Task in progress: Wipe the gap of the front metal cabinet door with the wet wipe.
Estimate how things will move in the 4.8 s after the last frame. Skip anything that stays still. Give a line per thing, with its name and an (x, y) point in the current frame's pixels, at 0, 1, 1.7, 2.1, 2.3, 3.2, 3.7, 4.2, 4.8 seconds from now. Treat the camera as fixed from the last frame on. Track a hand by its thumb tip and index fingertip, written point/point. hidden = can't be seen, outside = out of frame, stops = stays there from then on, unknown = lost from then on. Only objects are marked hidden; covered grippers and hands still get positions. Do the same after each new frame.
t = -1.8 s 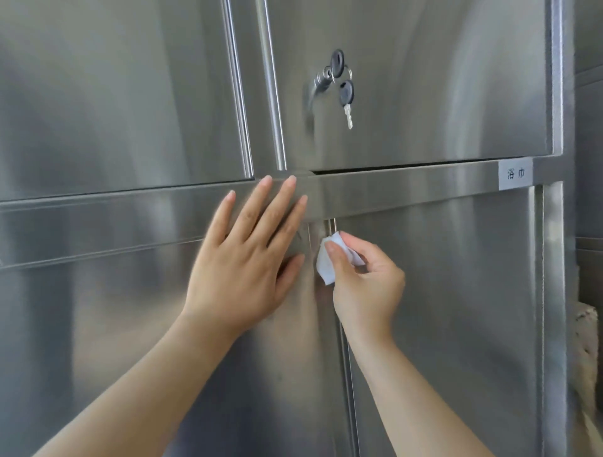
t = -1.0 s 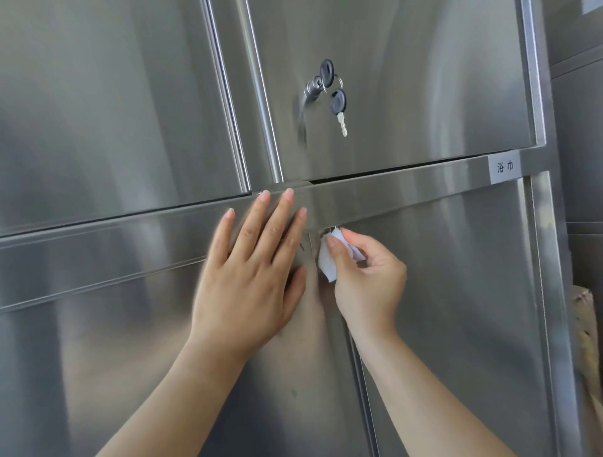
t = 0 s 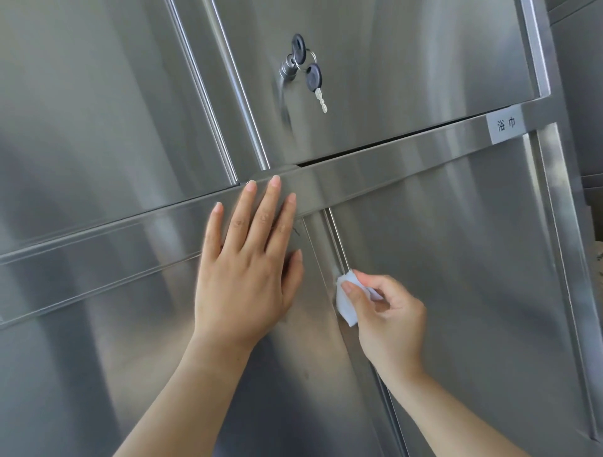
white wet wipe: (352, 295) (358, 312) (350, 287) (369, 337) (359, 313) (369, 340) (375, 361) (383, 381) (396, 422)
left hand: (287, 246)/(281, 192) (307, 288)/(297, 241) (306, 289)/(305, 251) (307, 293)/(304, 250) (323, 337)/(309, 285) (328, 335)/(311, 288) (326, 334)/(309, 287) (341, 376)/(339, 323) (340, 374)/(338, 324)
right hand: (346, 284)/(350, 277) (349, 299)/(355, 289) (342, 273)/(346, 263) (355, 321)/(365, 313) (348, 300)/(356, 291) (359, 326)/(365, 319) (367, 349)/(374, 342) (372, 367)/(378, 361) (383, 404)/(392, 395)

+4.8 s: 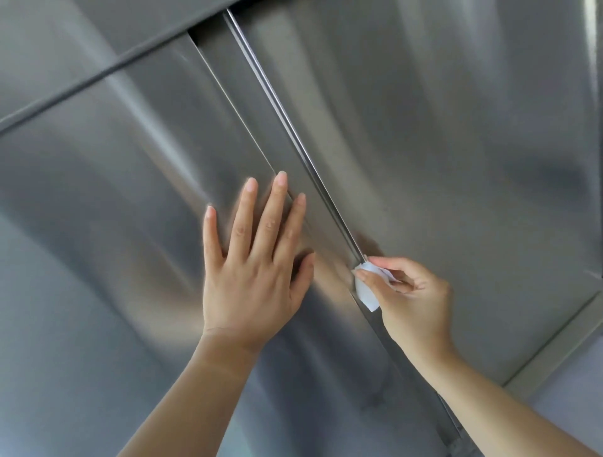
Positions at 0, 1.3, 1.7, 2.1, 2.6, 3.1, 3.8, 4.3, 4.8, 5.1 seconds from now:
white wet wipe: (372, 283) (383, 301) (384, 304) (386, 311) (399, 331) (391, 317) (408, 346) (407, 343) stops
left hand: (301, 245)/(288, 190) (329, 290)/(319, 243) (328, 290)/(318, 243) (328, 288)/(317, 242) (359, 282)/(368, 240) (358, 279)/(367, 241) (357, 279)/(368, 243) (350, 333)/(359, 300) stops
right hand: (359, 269)/(367, 258) (381, 292)/(386, 286) (380, 293)/(385, 286) (383, 302)/(387, 294) (392, 320)/(394, 315) (386, 306)/(390, 303) (403, 336)/(405, 333) (403, 336)/(404, 329) (406, 336)/(407, 327) (400, 331)/(403, 324)

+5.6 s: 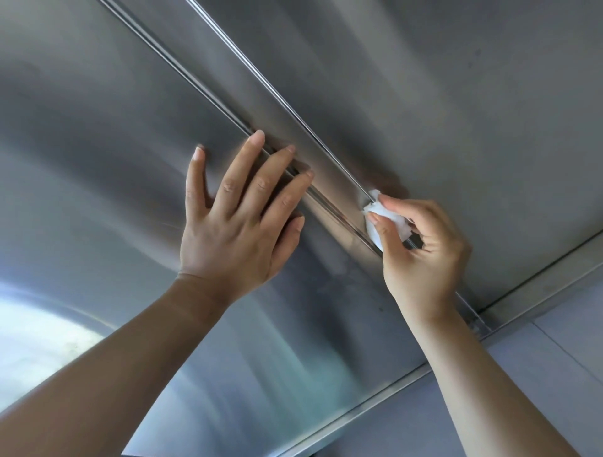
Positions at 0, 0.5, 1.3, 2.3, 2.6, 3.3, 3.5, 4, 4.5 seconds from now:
white wet wipe: (384, 221) (394, 230) (396, 232) (421, 257) (428, 267) (423, 259) (435, 273) (447, 286) (450, 289)
left hand: (292, 204)/(294, 164) (290, 205)/(293, 165) (334, 223)/(327, 201) (360, 242)/(354, 222) (359, 243)/(350, 225) (358, 241)/(349, 227) (357, 242)/(349, 227) (359, 242)/(351, 227) (383, 264)/(373, 246)
right hand: (382, 211)/(384, 199) (392, 220)/(395, 211) (391, 221)/(394, 215) (418, 246)/(416, 244) (422, 256)/(420, 254) (416, 251)/(416, 249) (427, 261)/(426, 259) (443, 278)/(444, 276) (446, 283)/(447, 276)

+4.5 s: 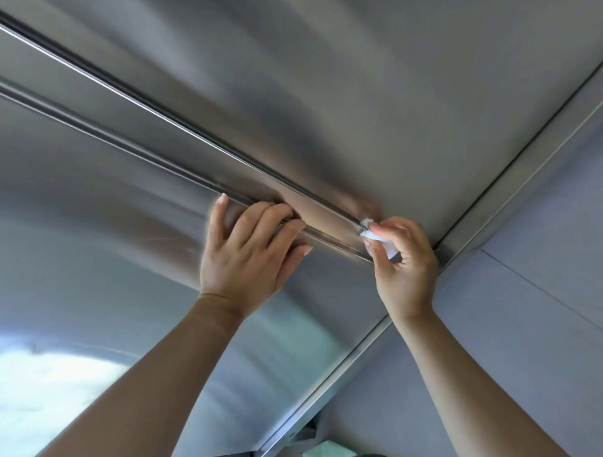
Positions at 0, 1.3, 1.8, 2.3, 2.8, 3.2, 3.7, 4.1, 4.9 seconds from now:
white wet wipe: (379, 240) (354, 226) (388, 247) (400, 253) (407, 255) (419, 265) (414, 261) (404, 255) (417, 265)
left hand: (298, 230)/(286, 214) (298, 229)/(284, 216) (329, 250)/(323, 232) (335, 244)/(331, 237) (340, 247)/(330, 238) (339, 247)/(329, 238) (340, 245)/(330, 239) (340, 245)/(331, 238) (339, 251)/(329, 244)
right hand: (374, 235)/(373, 228) (350, 219)/(348, 215) (386, 242)/(383, 236) (395, 245)/(392, 241) (400, 249)/(398, 246) (416, 258)/(413, 254) (412, 256)/(409, 252) (403, 250)/(401, 246) (418, 261)/(412, 255)

